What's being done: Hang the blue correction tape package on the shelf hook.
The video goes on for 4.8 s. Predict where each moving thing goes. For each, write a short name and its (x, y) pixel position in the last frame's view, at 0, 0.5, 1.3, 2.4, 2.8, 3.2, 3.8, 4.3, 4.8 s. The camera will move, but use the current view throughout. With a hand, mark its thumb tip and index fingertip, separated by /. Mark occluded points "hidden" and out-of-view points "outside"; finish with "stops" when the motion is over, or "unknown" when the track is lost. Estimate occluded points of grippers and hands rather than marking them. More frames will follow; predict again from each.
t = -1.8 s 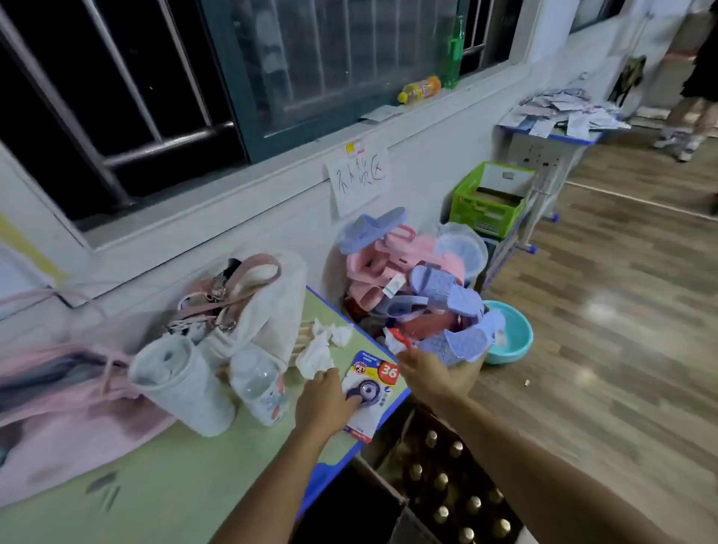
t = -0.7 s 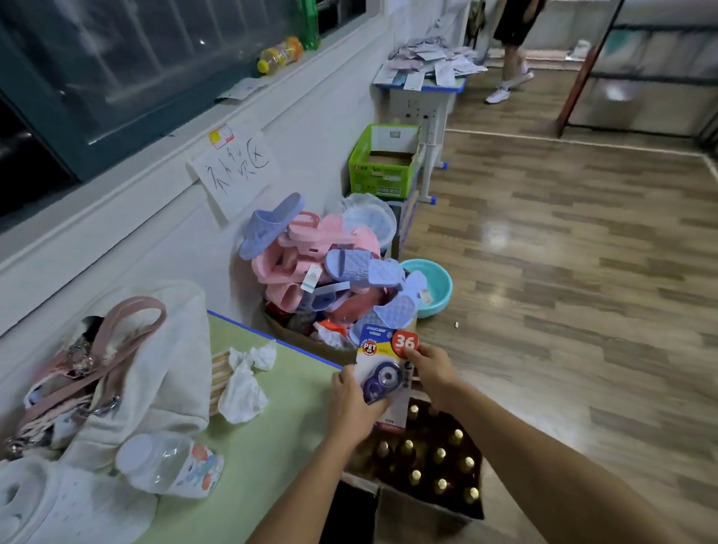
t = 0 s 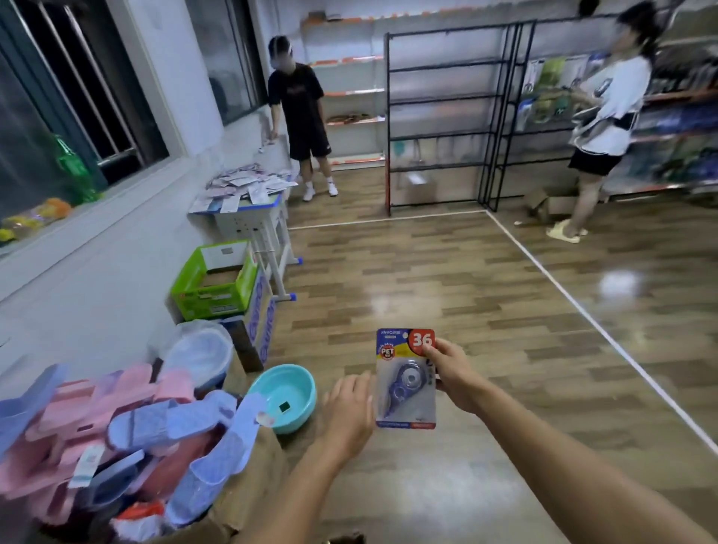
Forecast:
blue and red correction tape package: (405, 378) (474, 262) (463, 157) (429, 114) (424, 101) (415, 89) (411, 75) stops
left hand: (372, 389)/(368, 365) (441, 282)/(438, 269) (444, 172)/(445, 172) (419, 125)/(420, 124) (418, 109)/(419, 110) (409, 95)/(411, 95) (405, 79)/(406, 82) stops
right hand: (418, 343)/(410, 351) (483, 243)/(476, 247) (470, 148)/(466, 151) (433, 109)/(431, 109) (428, 96)/(426, 98) (419, 83)/(418, 84) (413, 67)/(412, 69) stops

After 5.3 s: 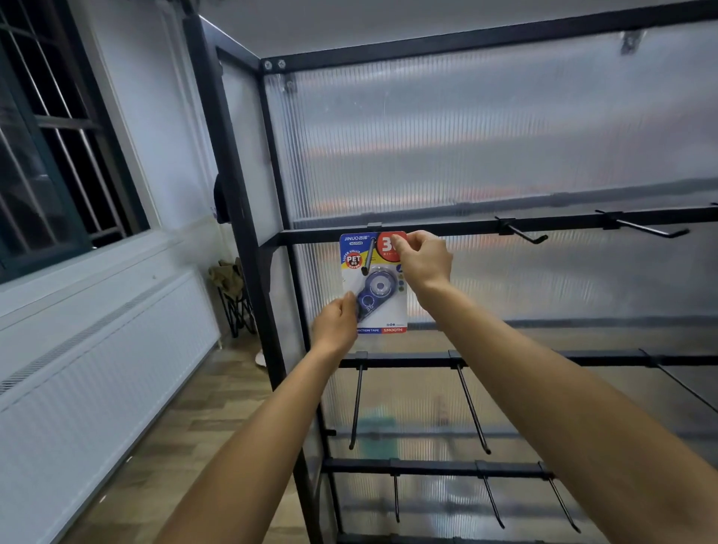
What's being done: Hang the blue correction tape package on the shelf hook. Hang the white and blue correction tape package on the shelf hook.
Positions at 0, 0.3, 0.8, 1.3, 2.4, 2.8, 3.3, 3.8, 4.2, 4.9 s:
left hand: (350, 290)/(362, 309) (350, 286)/(362, 306) (319, 381)/(320, 381) outside unknown
right hand: (391, 232)/(395, 240) (392, 229)/(398, 238) (326, 366)/(321, 380) outside unknown

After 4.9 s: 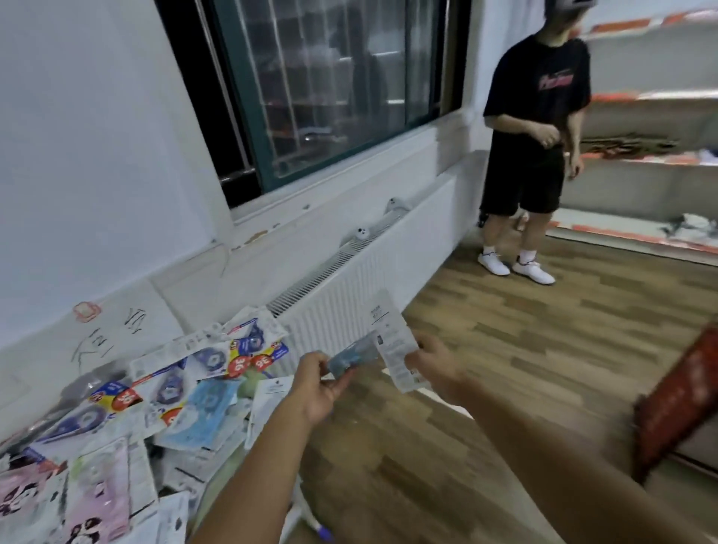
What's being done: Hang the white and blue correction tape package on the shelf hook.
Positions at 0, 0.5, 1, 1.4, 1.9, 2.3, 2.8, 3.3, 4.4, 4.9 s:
white correction tape package: (398, 345) outside outside outside outside outside outside outside outside outside
light blue correction tape package: (355, 356) outside outside outside outside outside outside outside hidden outside
left hand: (335, 363)/(337, 357) (649, 340)/(689, 370) outside outside outside outside outside outside outside outside
right hand: (410, 363)/(390, 347) (717, 394)/outside outside outside outside outside outside outside outside outside

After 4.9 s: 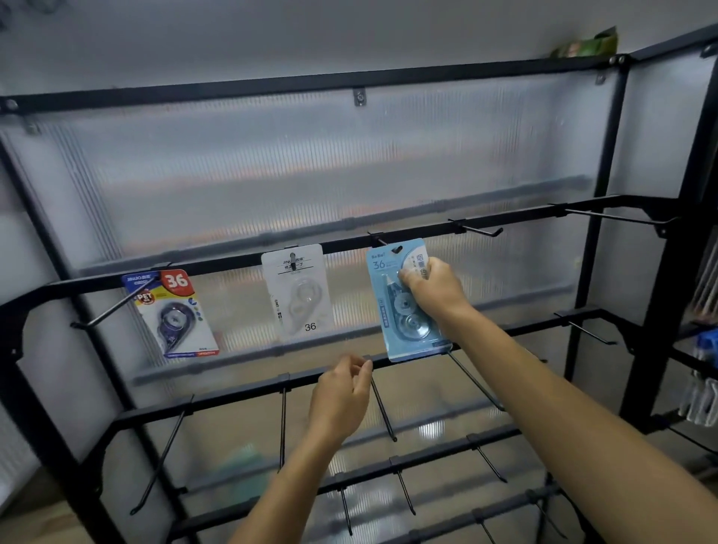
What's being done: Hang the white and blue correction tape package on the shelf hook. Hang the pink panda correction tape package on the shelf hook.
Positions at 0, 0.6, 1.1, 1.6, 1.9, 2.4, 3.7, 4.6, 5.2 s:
light blue correction tape package: (408, 299) (383, 270) (378, 279) stops
left hand: (368, 358)/(367, 359) (341, 383)/(329, 373) outside unknown
right hand: (399, 268)/(406, 273) (368, 312)/(381, 301) outside unknown

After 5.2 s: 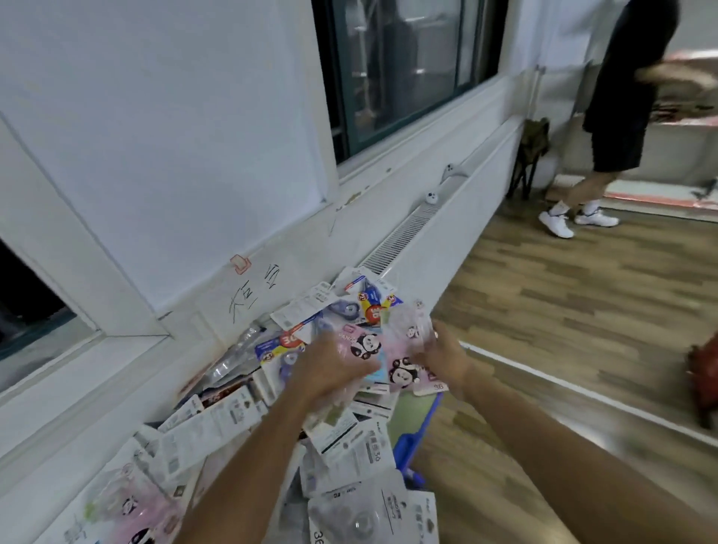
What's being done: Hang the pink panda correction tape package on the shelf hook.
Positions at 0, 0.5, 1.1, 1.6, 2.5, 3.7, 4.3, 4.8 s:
pink panda correction tape package: (408, 348) outside outside outside outside outside outside outside
pink panda correction tape package: (350, 353) (676, 369) outside outside outside outside outside outside
left hand: (382, 362)/(335, 336) (648, 355)/(630, 331) outside outside outside outside outside outside
right hand: (413, 355)/(416, 333) outside outside outside unknown

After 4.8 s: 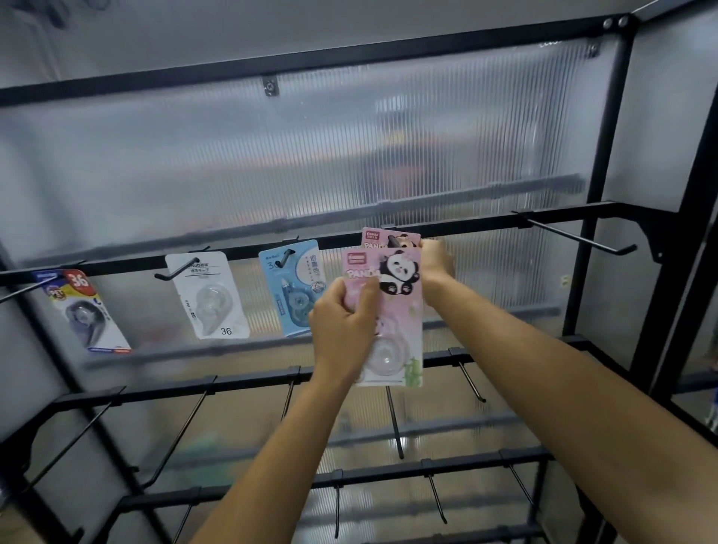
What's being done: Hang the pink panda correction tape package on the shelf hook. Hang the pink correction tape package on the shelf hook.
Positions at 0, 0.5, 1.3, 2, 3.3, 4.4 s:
pink panda correction tape package: (384, 316) (411, 310) (400, 276) hidden hidden hidden
left hand: (374, 278)/(376, 295) (402, 265)/(397, 295) (385, 318)/(352, 322) outside unknown
right hand: (410, 244)/(404, 259) (418, 250)/(415, 257) (400, 329)/(396, 341) outside unknown

